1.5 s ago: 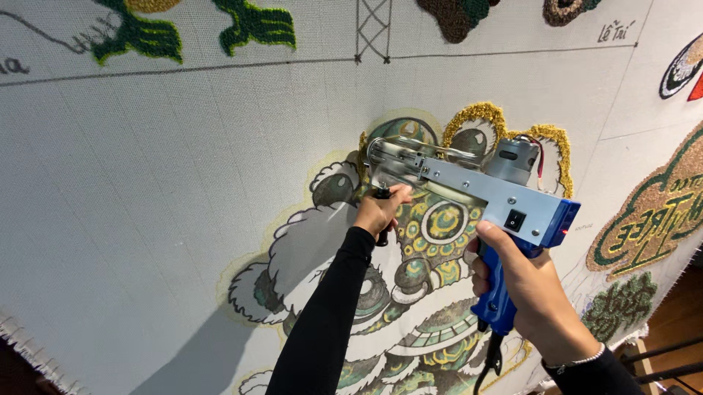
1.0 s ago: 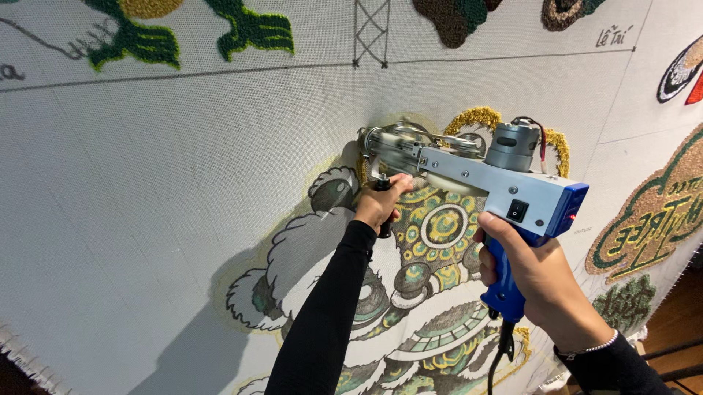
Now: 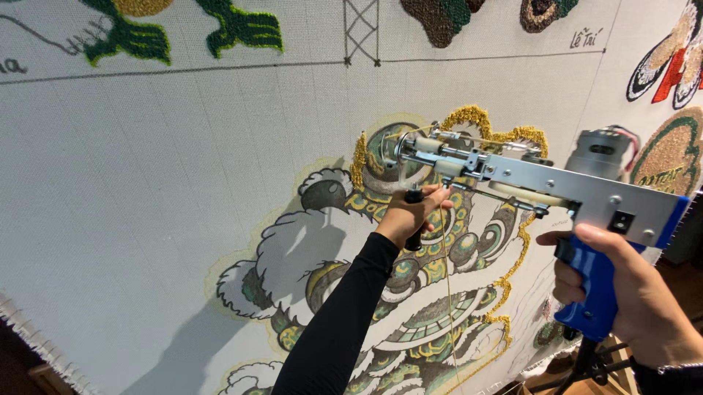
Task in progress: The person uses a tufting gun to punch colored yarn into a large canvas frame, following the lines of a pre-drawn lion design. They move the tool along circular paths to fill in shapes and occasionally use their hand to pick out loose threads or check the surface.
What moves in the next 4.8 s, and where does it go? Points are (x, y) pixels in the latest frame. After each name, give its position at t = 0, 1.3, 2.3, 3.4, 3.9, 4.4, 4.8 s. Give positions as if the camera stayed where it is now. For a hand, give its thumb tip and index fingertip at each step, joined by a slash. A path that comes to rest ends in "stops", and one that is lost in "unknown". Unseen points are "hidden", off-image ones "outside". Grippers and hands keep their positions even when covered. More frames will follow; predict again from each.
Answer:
blue and silver tufting gun: (540, 187) (456, 191) (498, 178) (505, 199) (505, 199) (476, 199) (454, 201)
left hand: (444, 192)/(446, 192) (395, 186)/(399, 191) (416, 185)/(423, 184) (420, 219)/(422, 226) (421, 218)/(421, 225) (405, 202)/(408, 206) (390, 194)/(395, 197)
right hand: (580, 230)/(547, 244) (455, 225)/(457, 234) (520, 218)/(502, 223) (532, 239)/(506, 248) (531, 236)/(510, 246) (483, 240)/(479, 253) (452, 237)/(461, 259)

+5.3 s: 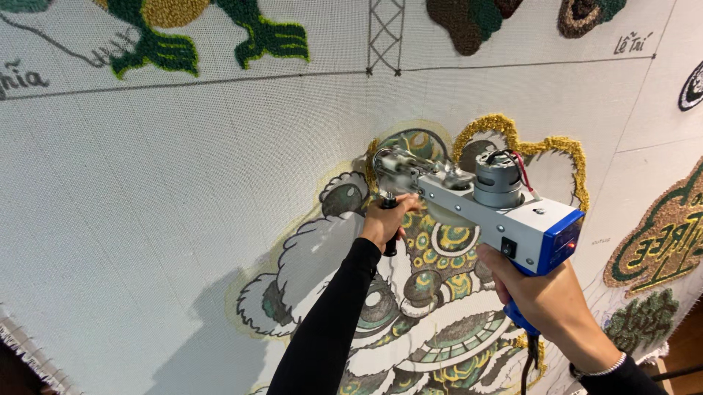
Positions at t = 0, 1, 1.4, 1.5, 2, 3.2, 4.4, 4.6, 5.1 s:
blue and silver tufting gun: (481, 213) (499, 193) (535, 193) (552, 193) (583, 218) (415, 288) (422, 303) (421, 302) (428, 311)
left hand: (411, 198)/(415, 197) (419, 184)/(422, 185) (442, 196)/(438, 189) (452, 198)/(457, 196) (474, 212)/(476, 216) (351, 322)/(350, 323) (359, 331)/(356, 332) (358, 333)/(356, 334) (360, 337)/(361, 339)
right hand: (482, 250)/(496, 279) (500, 233)/(499, 245) (555, 237)/(531, 243) (582, 240)/(549, 247) (630, 270)/(581, 274) (381, 177)/(386, 173) (380, 171)/(387, 166) (383, 168)/(385, 167) (395, 185)/(394, 171)

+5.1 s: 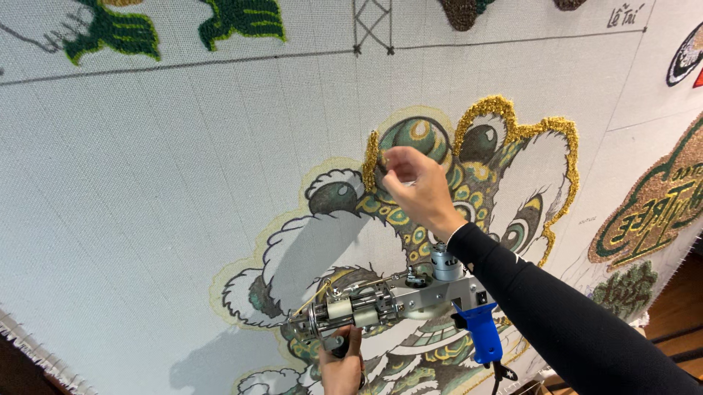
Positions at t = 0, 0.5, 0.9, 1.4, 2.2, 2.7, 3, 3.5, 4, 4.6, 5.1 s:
blue and silver tufting gun: (425, 301) (429, 307) (436, 308) (488, 323) (549, 350) (596, 351) (603, 352) (607, 347) (591, 272) (557, 194) (549, 189)
left hand: (357, 329)/(358, 330) (359, 334)/(352, 333) (363, 334)/(357, 332) (406, 335)/(400, 335) (457, 341)/(451, 332) (483, 337)/(478, 341) (487, 335)/(488, 338) (488, 332)/(483, 331) (463, 253)/(466, 256) (444, 194)/(446, 207) (440, 190)/(445, 200)
right hand: (389, 173)/(388, 159) (381, 186)/(378, 151) (423, 195)/(414, 169) (561, 344)/(531, 331) (580, 382)/(566, 363) (652, 394)/(633, 371) outside/(634, 379) (658, 384)/(637, 373) (637, 332)/(605, 330) (598, 246)/(581, 254) (583, 238)/(568, 243)

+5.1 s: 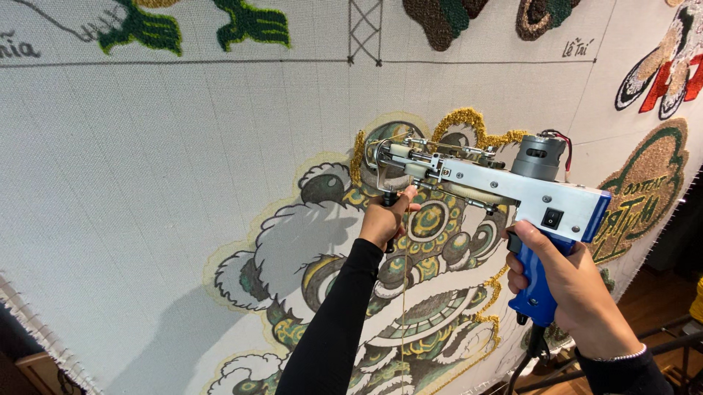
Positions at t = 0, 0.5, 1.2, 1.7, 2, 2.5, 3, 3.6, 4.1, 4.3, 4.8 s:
blue and silver tufting gun: (501, 189) (489, 183) (461, 177) (466, 164) (483, 167) (542, 178) (518, 187) (492, 178) (462, 179) (464, 175) (471, 165)
left hand: (412, 189)/(417, 199) (405, 185)/(410, 193) (391, 176)/(397, 180) (391, 166)/(397, 168) (406, 175)/(400, 166) (437, 187)/(443, 188) (429, 196)/(433, 199) (421, 186)/(422, 188) (398, 180)/(396, 184) (395, 178)/(396, 177) (402, 167)/(399, 165)
right hand: (521, 227)/(513, 233) (503, 220)/(500, 232) (461, 209)/(459, 225) (469, 196)/(466, 206) (492, 203)/(475, 217) (569, 217)/(532, 228) (543, 226)/(515, 240) (506, 217)/(493, 226) (464, 214)/(460, 225) (465, 210)/(463, 222) (475, 199)/(469, 212)

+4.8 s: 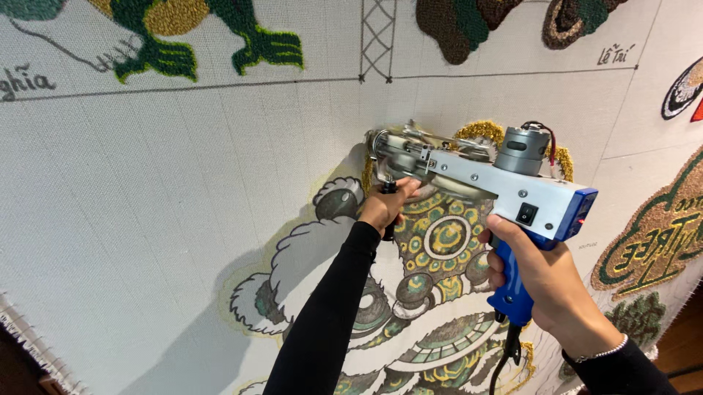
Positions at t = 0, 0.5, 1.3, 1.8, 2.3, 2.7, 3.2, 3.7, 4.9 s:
blue and silver tufting gun: (489, 182) (547, 195) (539, 203) (530, 198) (485, 192) (488, 194) (495, 178) (531, 170) (522, 182)
left hand: (416, 183)/(413, 180) (447, 196)/(451, 195) (444, 213)/(446, 219) (442, 206)/(441, 207) (418, 193)/(420, 196) (415, 193)/(417, 193) (420, 180)/(421, 178) (438, 184)/(444, 185) (435, 203)/(433, 207)
right hand: (494, 221)/(488, 234) (573, 242)/(543, 250) (566, 249)/(536, 259) (551, 239)/(528, 252) (489, 233)/(483, 241) (492, 230)/(488, 248) (499, 214)/(494, 232) (553, 213)/(536, 227) (544, 224)/(525, 242)

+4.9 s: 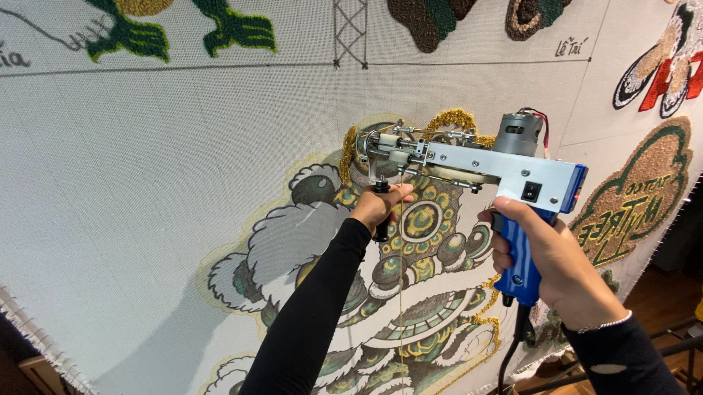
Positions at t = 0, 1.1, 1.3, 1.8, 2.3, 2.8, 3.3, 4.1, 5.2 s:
blue and silver tufting gun: (485, 167) (457, 156) (458, 157) (508, 164) (510, 173) (511, 177) (513, 185) (492, 174) (464, 161)
left hand: (408, 189)/(407, 193) (386, 168)/(388, 168) (387, 169)/(388, 166) (422, 177)/(423, 177) (423, 186)/(427, 188) (424, 191)/(426, 195) (425, 196)/(425, 197) (414, 188)/(415, 188) (396, 169)/(396, 163)
right hand: (500, 203)/(485, 221) (457, 187)/(455, 195) (460, 190)/(457, 200) (530, 201)/(499, 217) (537, 211)/(508, 226) (533, 214)/(506, 230) (533, 221)/(505, 235) (505, 210)/(488, 224) (466, 193)/(462, 211)

